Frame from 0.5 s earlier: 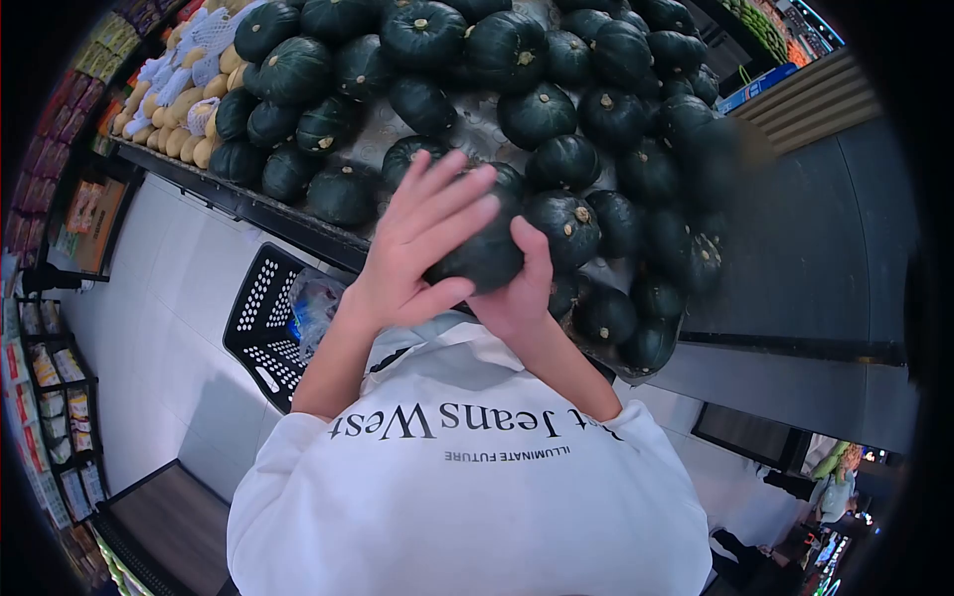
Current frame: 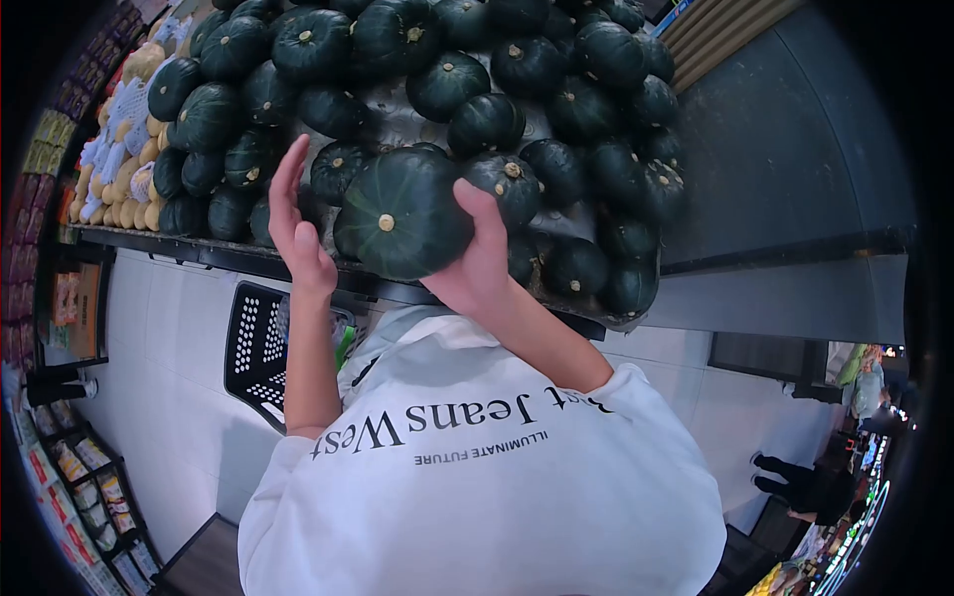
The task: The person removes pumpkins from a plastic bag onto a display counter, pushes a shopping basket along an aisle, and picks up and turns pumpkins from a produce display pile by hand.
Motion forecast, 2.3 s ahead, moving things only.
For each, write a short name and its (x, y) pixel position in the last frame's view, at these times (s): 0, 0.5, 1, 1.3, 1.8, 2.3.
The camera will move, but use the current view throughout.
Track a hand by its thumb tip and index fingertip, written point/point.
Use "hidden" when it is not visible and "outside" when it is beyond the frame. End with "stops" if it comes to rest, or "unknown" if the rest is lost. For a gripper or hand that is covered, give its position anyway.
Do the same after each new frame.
dark green pumpkin: (405, 213) (345, 250) (329, 159) (338, 152) (328, 164) (319, 175)
left hand: (314, 218)/(318, 142) (291, 256)/(338, 220) (292, 168)/(296, 125) (320, 161)/(309, 124) (333, 181)/(290, 149) (335, 329)/(313, 313)
right hand: (456, 183)/(406, 160) (334, 304)/(337, 203) (353, 212)/(335, 106) (356, 205)/(345, 101) (355, 205)/(335, 123) (336, 358)/(319, 339)

